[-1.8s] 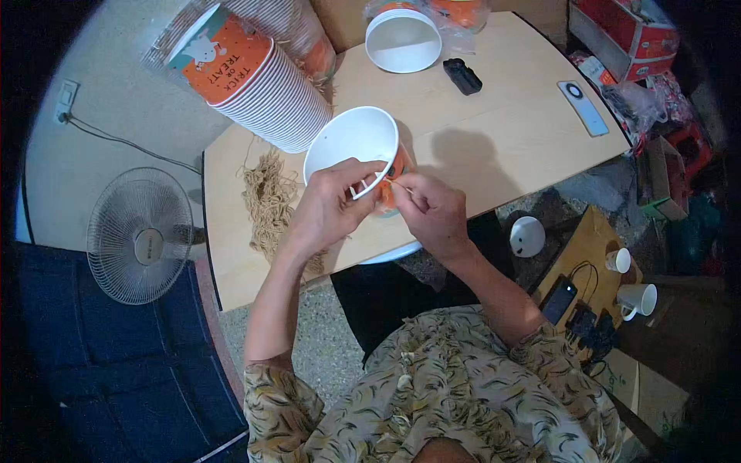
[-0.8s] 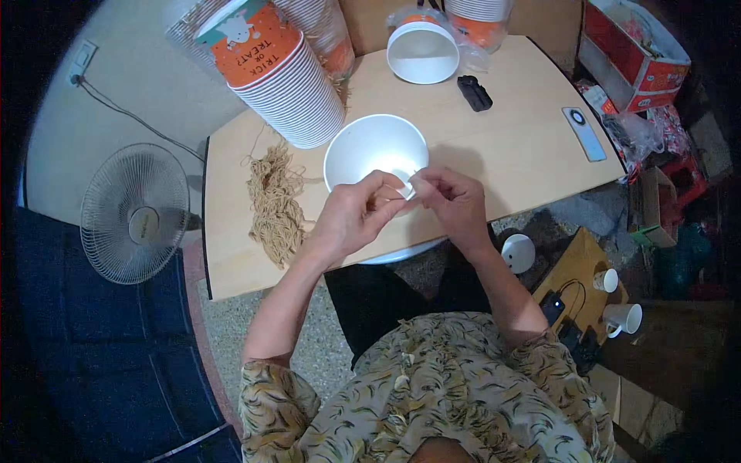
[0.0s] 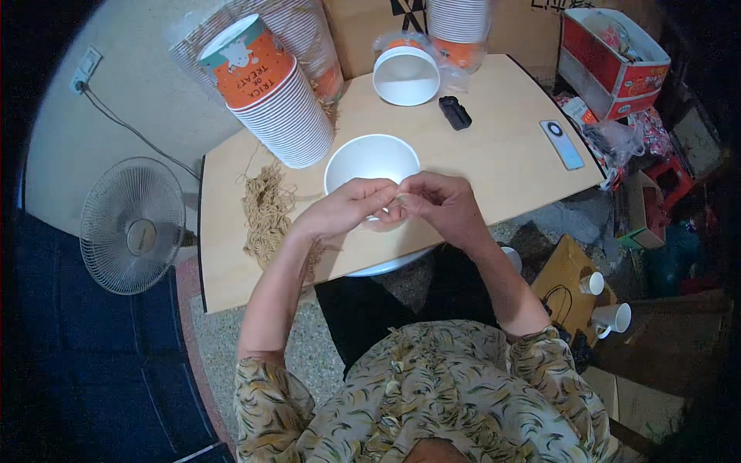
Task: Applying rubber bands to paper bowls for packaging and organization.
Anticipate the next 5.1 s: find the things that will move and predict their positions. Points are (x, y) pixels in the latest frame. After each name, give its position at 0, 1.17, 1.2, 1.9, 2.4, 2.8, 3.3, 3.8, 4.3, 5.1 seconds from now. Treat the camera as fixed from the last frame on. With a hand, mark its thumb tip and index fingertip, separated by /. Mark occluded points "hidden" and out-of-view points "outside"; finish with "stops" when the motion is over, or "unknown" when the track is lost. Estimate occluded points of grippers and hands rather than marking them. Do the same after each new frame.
piece of tan twine: (397, 197) (402, 209) (402, 209) (395, 213) (386, 218) (383, 215) (386, 212) (388, 213) (389, 217) (386, 223)
left hand: (395, 191)/(406, 207) (386, 209)/(390, 206) (385, 209)/(389, 205) (385, 221)/(388, 212) (379, 220)/(377, 211) (371, 215)/(371, 210) (376, 217)/(378, 209) (380, 217)/(382, 210) (383, 224)/(385, 217) (383, 229)/(383, 223)
right hand: (404, 198)/(401, 192) (413, 199)/(411, 198) (411, 199)/(410, 199) (399, 199)/(396, 201) (391, 204)/(387, 209) (396, 218)/(395, 206) (393, 219)/(396, 215) (391, 218)/(393, 221) (397, 216)/(395, 219) (392, 224)/(389, 223)

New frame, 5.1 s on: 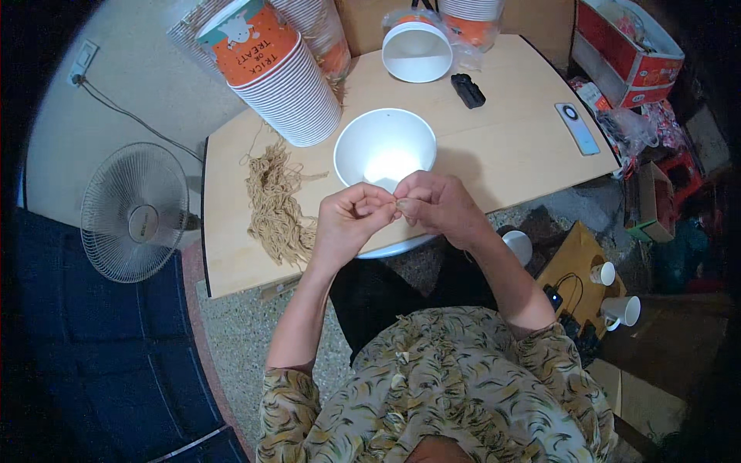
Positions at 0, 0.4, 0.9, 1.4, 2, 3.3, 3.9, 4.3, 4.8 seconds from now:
orange Halloween paper bucket: (384, 152) (384, 152) (384, 152) (384, 152) (384, 152) (390, 167) (364, 146) (370, 140) (370, 140)
piece of tan twine: (397, 203) (399, 199) (398, 200) (401, 201) (403, 199) (463, 217) (501, 178) (459, 216) (458, 227)
left hand: (394, 208)/(394, 202) (393, 206)/(394, 199) (393, 206)/(394, 200) (393, 207)/(393, 201) (395, 207)/(396, 200) (397, 222)/(397, 213) (392, 201)/(390, 177) (462, 237)/(464, 225) (429, 277)/(426, 283)
right hand: (403, 203)/(401, 203) (405, 201)/(404, 201) (405, 202)/(404, 201) (411, 201)/(407, 197) (410, 194)/(403, 194) (532, 219)/(532, 225) (532, 206)/(513, 186) (476, 199)/(461, 191) (462, 206)/(450, 200)

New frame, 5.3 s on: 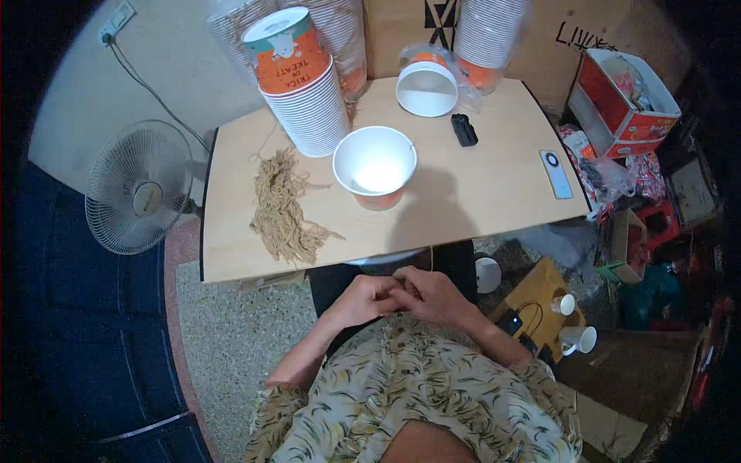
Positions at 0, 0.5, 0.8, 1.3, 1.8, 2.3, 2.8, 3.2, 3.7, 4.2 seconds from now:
orange Halloween paper bucket: (375, 167) (375, 167) (375, 169) (346, 182) (351, 183) (351, 182) (358, 192) (356, 191) stops
piece of tan twine: (431, 255) (421, 233) (431, 167) (375, 167) (374, 156) (378, 156) (384, 176) (383, 179) (378, 178) (377, 177)
left hand: (402, 300)/(405, 297) (356, 244)/(360, 237) (340, 189)/(344, 182) (336, 208)/(343, 196) (341, 202)/(348, 188) (350, 209)/(358, 192) (355, 233)/(366, 217) (343, 229)/(353, 206) (354, 231)/(357, 228) (361, 234)/(361, 226)
right hand: (400, 292)/(401, 277) (426, 254)/(430, 254) (440, 175)/(443, 169) (392, 203)/(394, 197) (366, 207)/(369, 203) (367, 211)/(374, 209) (382, 212)/(384, 208) (372, 225)/(374, 221) (376, 228)/(376, 216) (379, 225)/(377, 215)

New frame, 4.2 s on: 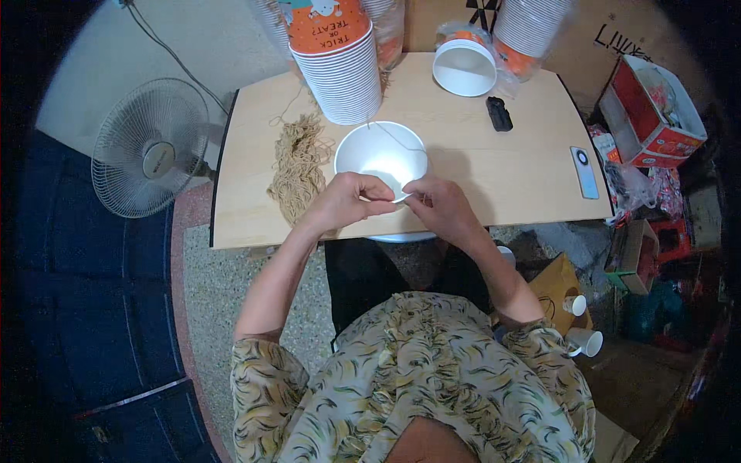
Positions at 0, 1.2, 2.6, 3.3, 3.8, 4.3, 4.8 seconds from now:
orange Halloween paper bucket: (381, 163) (396, 176) (413, 188) (413, 187) stops
piece of tan twine: (412, 149) (384, 187) (401, 186) (407, 183) (400, 184) stops
left hand: (390, 208)/(390, 200) (390, 192)/(396, 192) (392, 184)/(403, 183) (389, 192)/(396, 192) (390, 197)/(394, 189) (387, 191)/(386, 179) (387, 193)/(388, 187)
right hand: (409, 201)/(408, 190) (385, 160)/(379, 152) (410, 188)/(412, 177) (417, 175)/(423, 171) (405, 173)/(407, 177) (399, 180)/(400, 186) (400, 177)/(400, 184)

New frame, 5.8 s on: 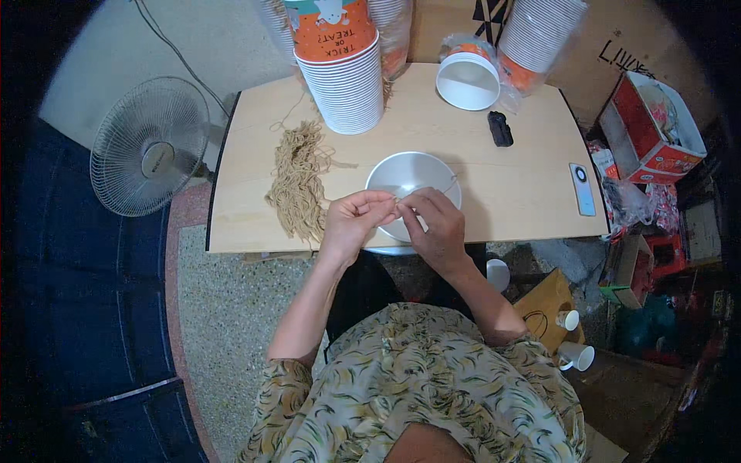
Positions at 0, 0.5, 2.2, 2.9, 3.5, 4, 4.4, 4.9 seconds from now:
orange Halloween paper bucket: (413, 197) (414, 197) (422, 196) (435, 194) (436, 194) (434, 204) (434, 203) (437, 211)
piece of tan twine: (399, 199) (400, 198) (411, 199) (443, 194) (424, 194) (411, 201) (414, 206) (418, 200)
left hand: (388, 202)/(391, 197) (394, 203)/(395, 195) (397, 210)/(391, 207) (391, 205)/(386, 206) (404, 195)/(401, 189) (400, 205)/(398, 197) (408, 209)/(406, 201) (405, 209)/(408, 191)
right hand: (403, 208)/(408, 203) (405, 199)/(405, 201) (417, 209)/(419, 210) (417, 203)/(423, 199) (441, 195)/(431, 183) (422, 201)/(414, 192) (418, 202)/(417, 205) (423, 194)/(425, 200)

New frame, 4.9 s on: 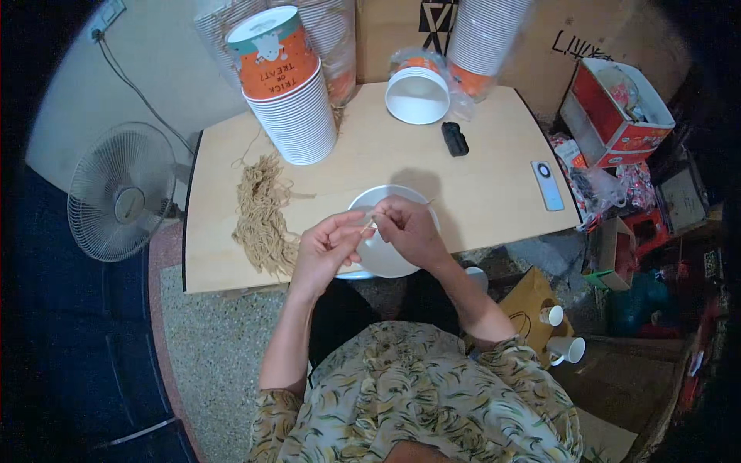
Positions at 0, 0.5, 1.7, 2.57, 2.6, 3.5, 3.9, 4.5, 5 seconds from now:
orange Halloween paper bucket: (393, 231) (391, 227) (387, 224) (343, 78) (330, 56) (278, 47) stops
piece of tan twine: (372, 223) (374, 209) (392, 223) outside outside hidden hidden hidden hidden
left hand: (358, 235)/(360, 216) (366, 215)/(370, 211) (358, 245)/(357, 238) (259, 90)/(268, 82) (242, 66)/(251, 58) (245, 76)/(245, 71) (315, 117)/(313, 111) (391, 92)/(386, 84) (395, 94)/(392, 83)
right hand: (376, 218)/(379, 223) (379, 204)/(378, 200) (441, 200)/(442, 206) outside outside (287, 2)/(288, 3) (433, 57)/(437, 51) (443, 93)/(444, 87) (445, 98)/(448, 91)

